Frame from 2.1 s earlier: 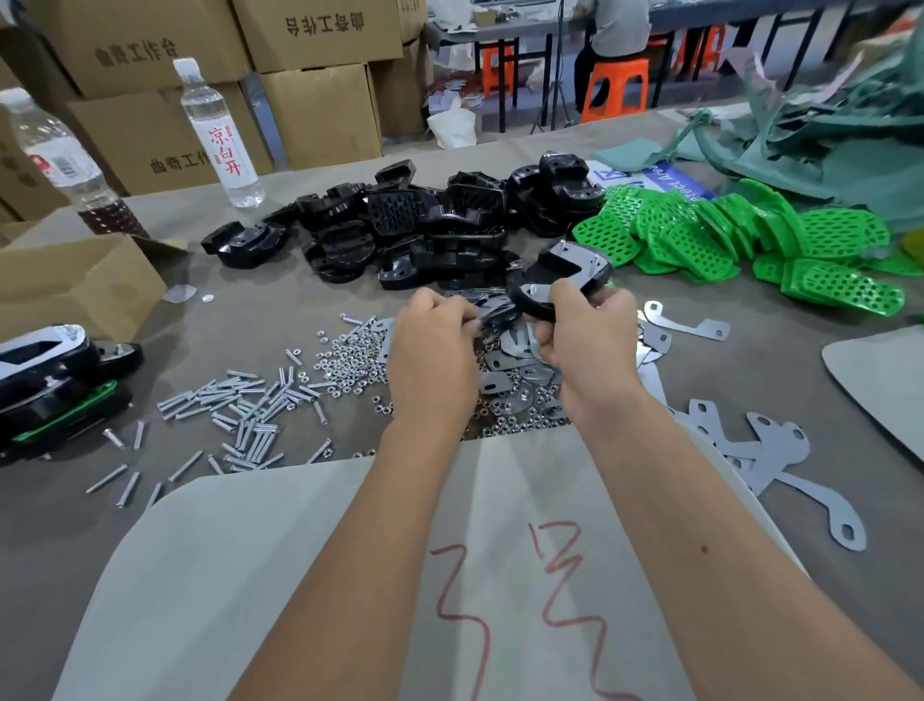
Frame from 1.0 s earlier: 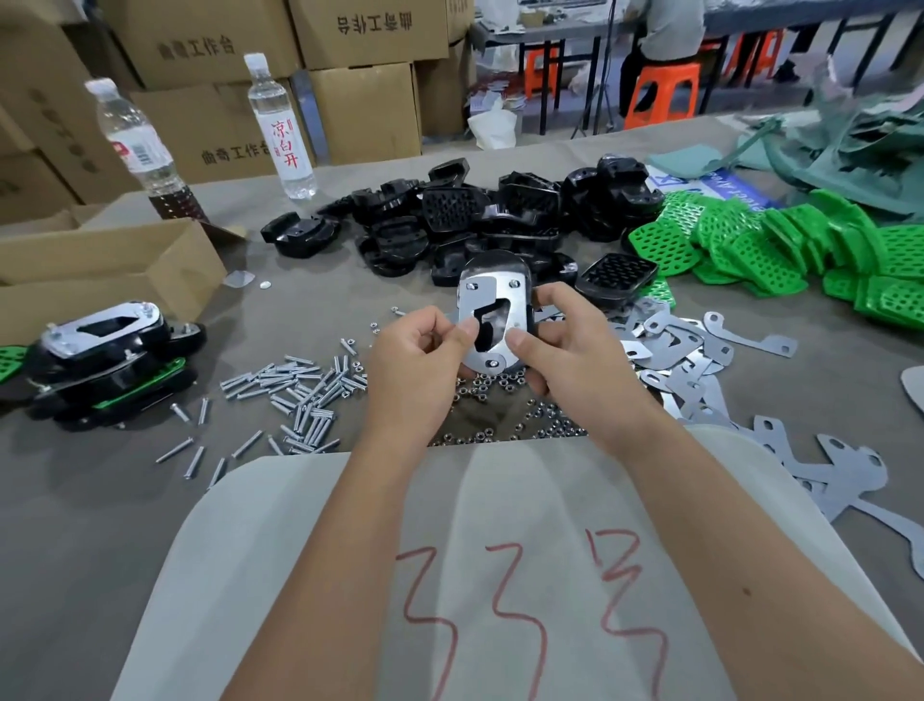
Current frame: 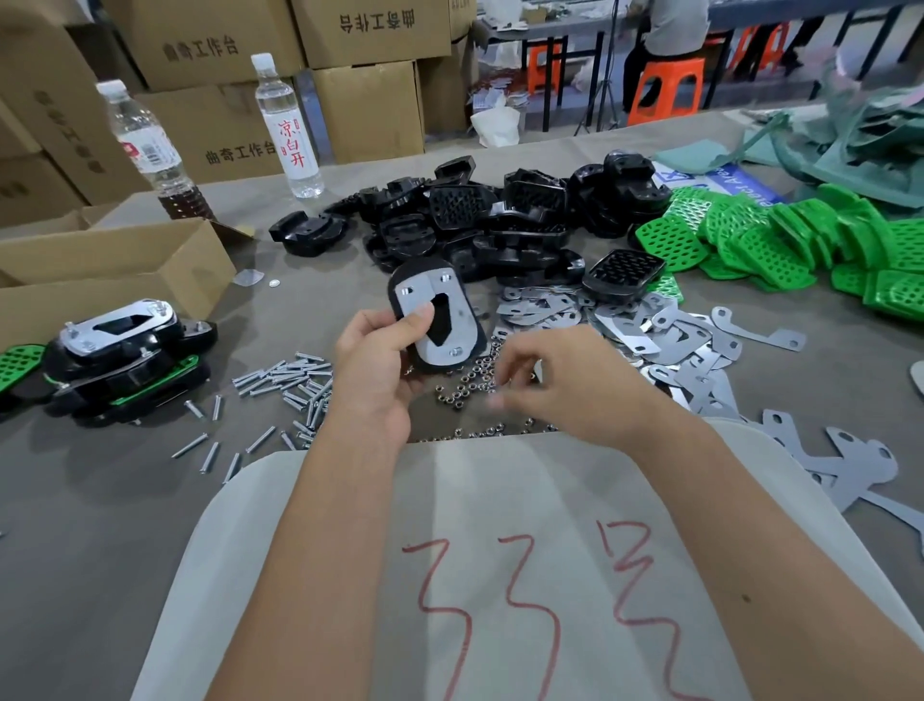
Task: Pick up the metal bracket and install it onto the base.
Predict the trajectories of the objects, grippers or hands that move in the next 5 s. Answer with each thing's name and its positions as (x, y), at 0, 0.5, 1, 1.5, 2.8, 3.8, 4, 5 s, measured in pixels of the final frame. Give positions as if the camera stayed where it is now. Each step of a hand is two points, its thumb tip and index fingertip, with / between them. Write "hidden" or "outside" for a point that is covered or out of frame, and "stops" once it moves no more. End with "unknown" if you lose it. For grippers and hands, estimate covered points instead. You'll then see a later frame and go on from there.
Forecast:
black oval plastic base with green insert: (435, 314) (434, 326) (484, 352) (484, 358) (487, 369) (482, 368) (473, 364) (493, 378)
silver metal bracket with cutout: (439, 317) (437, 326) (487, 358) (487, 365) (489, 375) (484, 371) (476, 367) (492, 379)
small steel nut: hidden (500, 349) (503, 326) (499, 327) (499, 336) (498, 334) (488, 330) hidden
left hand: (433, 314)/(409, 323) (429, 312)/(435, 309) (488, 339)/(490, 325) (490, 343)/(497, 329) (492, 351)/(493, 344) (486, 348)/(484, 347) (481, 346)/(474, 349) (497, 356)/(487, 358)
right hand: (482, 397)/(501, 385) (509, 346)/(511, 360) (507, 326)/(511, 321) (500, 327)/(507, 322) (505, 339)/(502, 336) (544, 287)/(525, 350) (556, 278)/(577, 366) (509, 333)/(523, 351)

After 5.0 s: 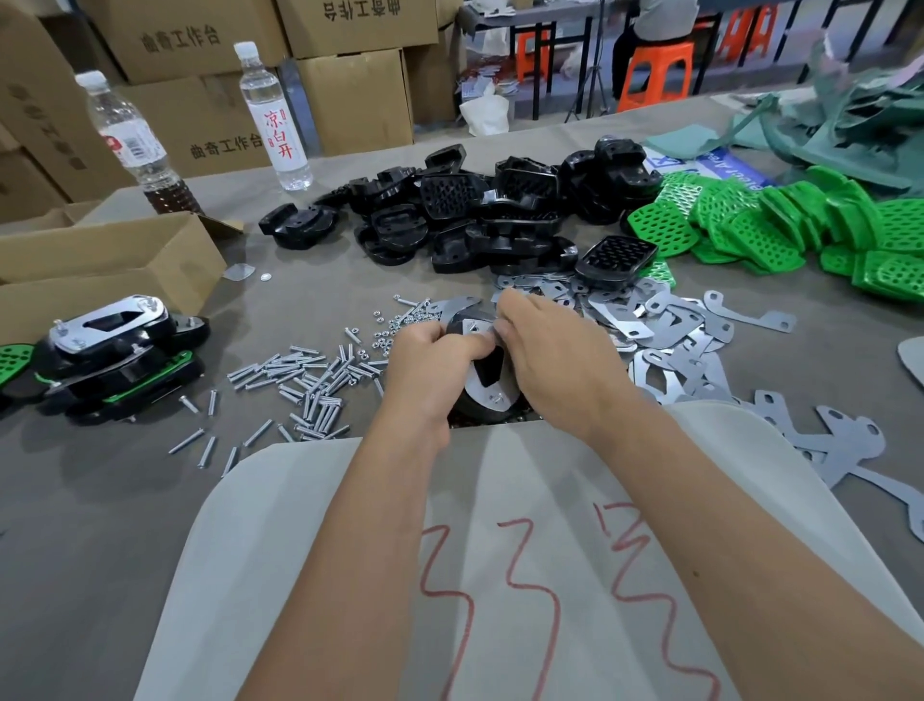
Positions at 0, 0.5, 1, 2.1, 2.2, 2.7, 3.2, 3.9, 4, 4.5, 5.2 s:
black oval plastic base with green insert: (488, 366) (479, 365) (483, 364) (482, 327) (485, 319) (481, 319) (472, 323) (423, 339) (431, 344) (482, 369) (477, 369)
silver metal bracket with cutout: (488, 367) (481, 367) (484, 369) (483, 337) (487, 331) (483, 330) (472, 334) (423, 338) (431, 342) (482, 366) (477, 366)
small steel nut: hidden hidden hidden (503, 298) (507, 293) (502, 291) (494, 294) (449, 314) (461, 323) (520, 361) (517, 367)
small steel nut: hidden hidden hidden hidden hidden hidden hidden hidden (492, 348) (493, 325) (487, 328)
left hand: (492, 344)/(482, 346) (483, 342)/(479, 348) (494, 335)/(480, 348) (474, 311)/(478, 301) (478, 308)/(483, 296) (476, 308)/(476, 306) (470, 312)/(459, 312) (422, 318)/(420, 324) (427, 325)/(427, 326) (493, 344)/(490, 322) (480, 340)/(487, 324)
right hand: (503, 321)/(518, 338) (494, 318)/(514, 338) (490, 314)/(521, 340) (505, 301)/(503, 319) (508, 299)/(501, 306) (503, 304)/(492, 301) (494, 313)/(487, 306) (490, 372)/(495, 379) (498, 349)/(499, 354) (498, 325)/(493, 323) (491, 337)/(490, 327)

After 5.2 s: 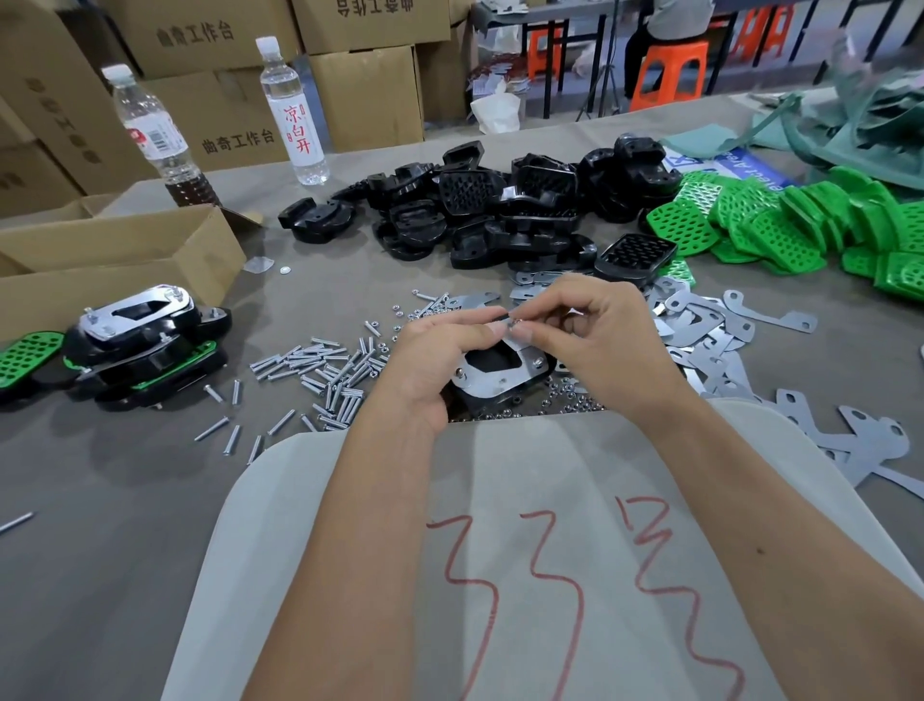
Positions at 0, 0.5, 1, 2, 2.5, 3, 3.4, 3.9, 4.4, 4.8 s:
small steel nut: (539, 361) (535, 363) (539, 365) (539, 382) (536, 378) (539, 380) (538, 378) (539, 375) (539, 376) (534, 365)
right hand: (513, 331)/(513, 321) (517, 330)/(527, 337) (522, 333)/(512, 325) (517, 350)/(529, 344) (515, 342)/(508, 324) (516, 342)/(517, 333) (522, 341)/(512, 334) (517, 339)/(526, 331) (510, 346)/(527, 335) (519, 324)/(511, 328)

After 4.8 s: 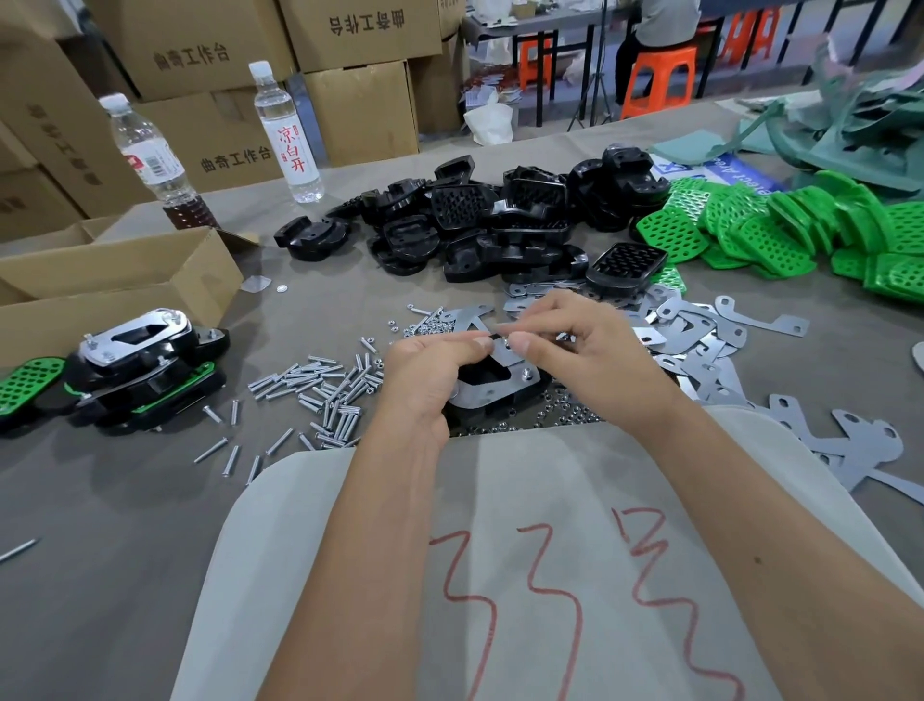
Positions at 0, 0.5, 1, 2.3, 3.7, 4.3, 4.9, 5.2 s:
black oval plastic base with green insert: (489, 380) (495, 378) (490, 381) (473, 326) (481, 324) (489, 322) (469, 325) (473, 325)
silver metal bracket with cutout: (489, 374) (493, 373) (490, 378) (476, 324) (486, 320) (495, 319) (474, 320) (477, 319)
left hand: (492, 350)/(493, 343) (495, 350)/(496, 344) (482, 347)/(488, 343) (465, 329)/(459, 330) (490, 333)/(492, 327) (495, 337)/(500, 331) (477, 336)/(485, 333) (482, 333)/(484, 331)
right hand: (511, 338)/(503, 342) (526, 314)/(540, 338) (504, 340)/(513, 348) (538, 414)/(535, 402) (514, 346)/(516, 339) (506, 356)/(535, 356) (504, 344)/(500, 345) (517, 331)/(528, 332)

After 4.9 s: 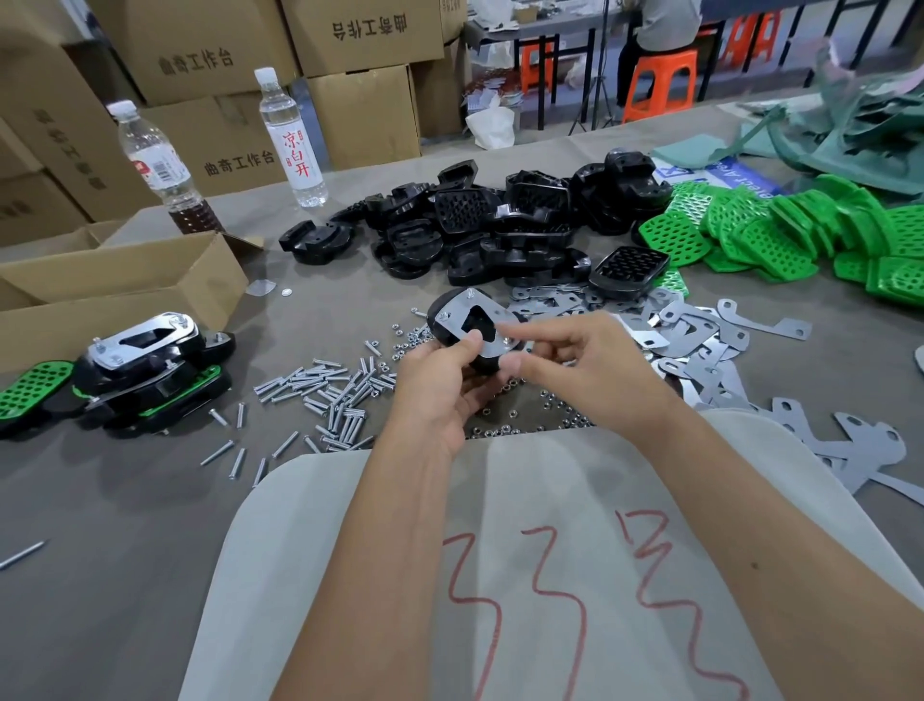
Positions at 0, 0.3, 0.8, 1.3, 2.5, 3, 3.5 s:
black oval plastic base with green insert: (474, 328) (477, 328) (471, 335) (484, 324) (441, 336) (174, 366) (65, 426)
silver metal bracket with cutout: (478, 324) (481, 323) (476, 325) (496, 316) (455, 325) hidden hidden
left hand: (482, 339)/(489, 336) (487, 336)/(488, 335) (488, 342)/(488, 335) (522, 339)/(513, 332) (457, 324)/(458, 338) (154, 360)/(167, 361) (93, 404)/(124, 403)
right hand: (509, 347)/(504, 348) (521, 334)/(532, 335) (501, 353)/(514, 365) (540, 324)/(551, 357) (481, 341)/(491, 338) (228, 356)/(226, 382) (181, 383)/(189, 401)

